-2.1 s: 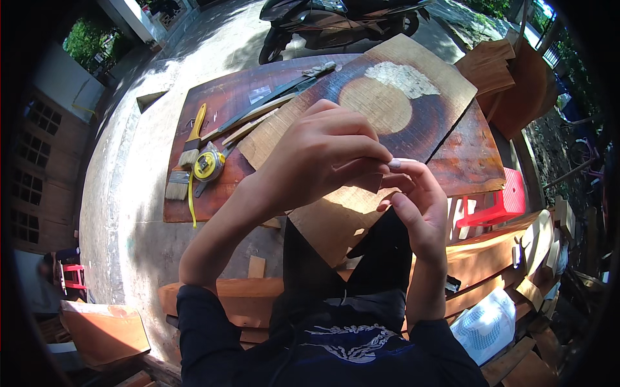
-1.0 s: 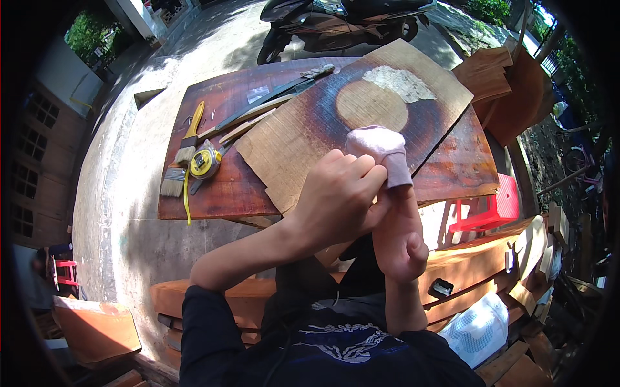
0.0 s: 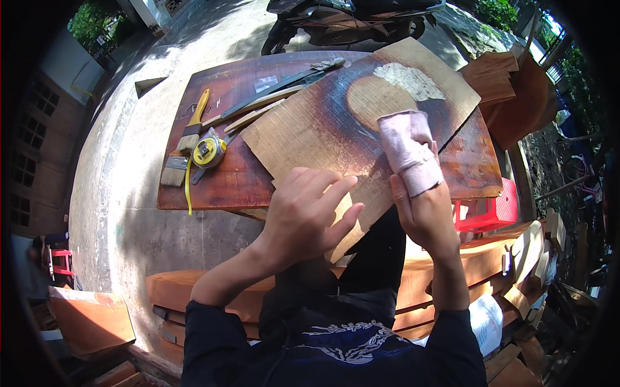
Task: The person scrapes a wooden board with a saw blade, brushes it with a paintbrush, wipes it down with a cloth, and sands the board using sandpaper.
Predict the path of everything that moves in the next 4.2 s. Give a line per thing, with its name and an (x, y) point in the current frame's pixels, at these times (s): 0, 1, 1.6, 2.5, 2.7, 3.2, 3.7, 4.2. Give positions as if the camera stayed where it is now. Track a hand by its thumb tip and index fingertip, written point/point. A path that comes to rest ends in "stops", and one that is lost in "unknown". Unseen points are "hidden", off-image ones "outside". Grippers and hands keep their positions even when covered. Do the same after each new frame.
wooden board with a scorched ring on one side: (361, 127) (354, 129) (355, 124) (363, 125) (377, 120) (429, 85) (372, 42) (384, 126)
pale pink cloth: (409, 151) (351, 94) (301, 116) (459, 138) (491, 155) (493, 177) (485, 181) (507, 202)
left hand: (357, 216)/(357, 185) (336, 259)/(315, 204) (347, 274)/(319, 208) (321, 232)/(316, 207) (327, 224)/(339, 207) (474, 198)/(484, 149) outside (200, 91)/(224, 89)
right hand: (395, 178)/(397, 149) (348, 106)/(356, 98) (294, 134)/(293, 118) (471, 165)/(468, 161) (503, 187)/(493, 178) (501, 200)/(496, 186) (486, 204)/(490, 187) (486, 209)/(506, 194)

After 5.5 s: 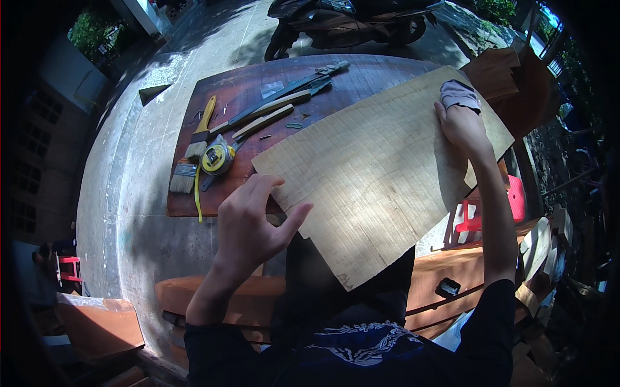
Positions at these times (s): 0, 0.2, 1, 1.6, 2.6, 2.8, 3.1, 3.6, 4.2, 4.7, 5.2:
pale pink cloth: (459, 97) (338, 131) (378, 110) (311, 139) (369, 212) (481, 144) (442, 162) (474, 125) (422, 177) (386, 203) (387, 216)
left hand: (299, 202)/(274, 188) (314, 242)/(291, 201) (303, 243)/(296, 211) (335, 282)/(291, 209) (328, 278)/(288, 211) stops
right hand: (431, 106)/(443, 112) (316, 168)/(321, 127) (364, 132)/(368, 100) (304, 186)/(294, 141) (376, 250)/(370, 197) (473, 166)/(476, 161) (434, 213)/(437, 172) (453, 149)/(459, 134) (406, 242)/(413, 191) (379, 255)/(388, 200) (380, 265)/(383, 209)

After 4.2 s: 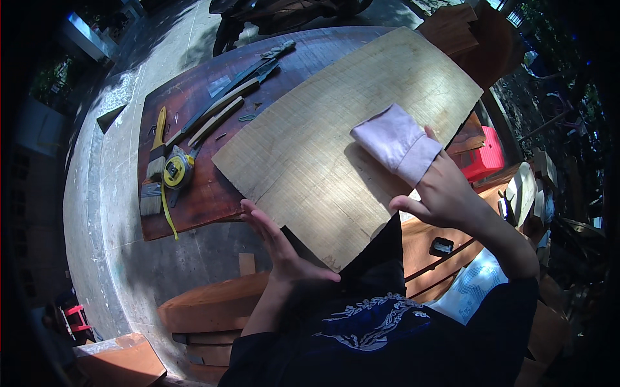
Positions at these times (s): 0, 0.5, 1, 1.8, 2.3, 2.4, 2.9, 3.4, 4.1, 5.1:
wooden board with a scorched ring on one side: (352, 130) (354, 132) (352, 134) (347, 130) (356, 130) (358, 128) (352, 126) (367, 120) (357, 119) (367, 119)
pale pink cloth: (396, 143) (363, 176) (367, 189) (357, 164) (337, 73) (336, 66) (464, 99) (436, 65) (369, 64) (454, 84)
left hand: (345, 274)/(256, 209) (348, 265)/(272, 197) (347, 265)/(272, 198) (351, 264)/(271, 199) (354, 258)/(283, 199) (353, 257)/(284, 199) (351, 260)/(284, 202) (348, 263)/(280, 203) (343, 263)/(272, 209) (344, 267)/(275, 208)
right hand: (392, 213)/(390, 158) (366, 231)/(365, 172) (370, 241)/(361, 182) (354, 230)/(343, 169) (321, 104)/(338, 88) (320, 97)/(332, 83) (448, 116)/(456, 99) (414, 72)/(416, 56) (376, 71)/(380, 63) (445, 105)/(446, 110)

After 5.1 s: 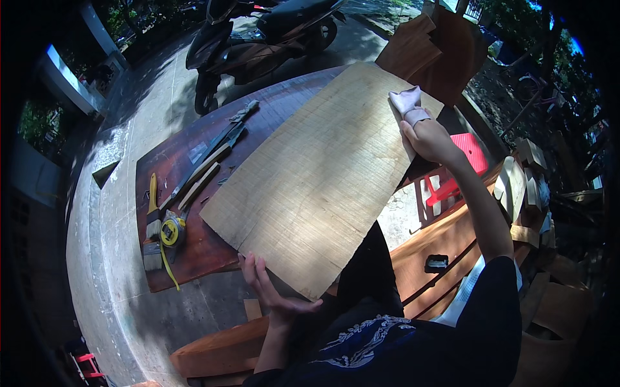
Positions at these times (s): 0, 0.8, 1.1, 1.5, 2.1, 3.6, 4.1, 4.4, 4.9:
pale pink cloth: (410, 105) (393, 120) (403, 97) (313, 112) (331, 87) (260, 225) (163, 156) (177, 163) (169, 174)
left hand: (329, 301)/(258, 258) (329, 295)/(258, 256) (334, 290)/(270, 253) (335, 299)/(274, 257) (332, 303)/(269, 261) (251, 247)/(242, 240) (153, 153)/(149, 156) (179, 159)/(173, 158) (219, 154)/(212, 152)
right hand: (404, 130)/(408, 133) (395, 143)/(401, 145) (392, 118)/(396, 127) (317, 133)/(327, 134) (346, 102)/(352, 110) (297, 242)/(282, 232) (341, 180)/(336, 163) (341, 181)/(337, 164) unknown

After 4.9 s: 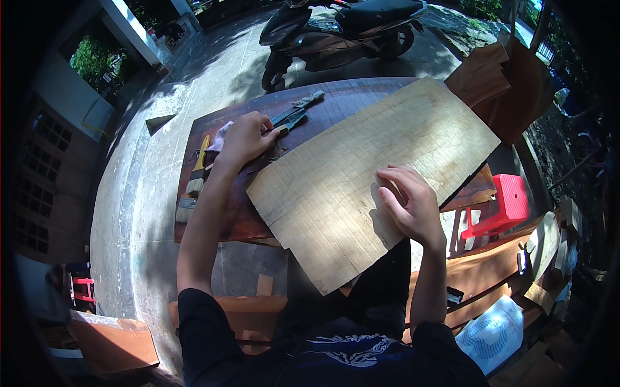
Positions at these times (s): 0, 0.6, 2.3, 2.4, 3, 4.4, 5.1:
small blue-green piece of sandpaper: (294, 119) (313, 106) (339, 145) (349, 133) (285, 175) (401, 111) (406, 110)
left hand: (275, 134)/(268, 130) (305, 117)/(299, 113) (301, 257)/(286, 223) (301, 257)/(287, 223) (302, 253)/(284, 216) (298, 256)/(273, 218) (297, 259)/(271, 220)

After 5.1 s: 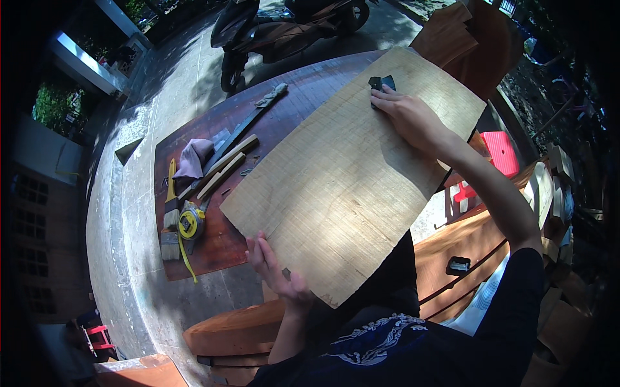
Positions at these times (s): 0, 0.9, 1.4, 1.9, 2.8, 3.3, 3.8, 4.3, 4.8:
small blue-green piece of sandpaper: (382, 87) (382, 80) (376, 82) (388, 73) (380, 75) (385, 84) (369, 104) (336, 104) (261, 179)
right hand: (390, 106)/(373, 93) (379, 92)/(383, 90) (380, 86)/(382, 86) (391, 81)/(394, 78) (388, 88)/(384, 85) (389, 108)/(377, 100) (378, 115)/(376, 108) (338, 147)/(329, 129) (273, 196)/(264, 182)

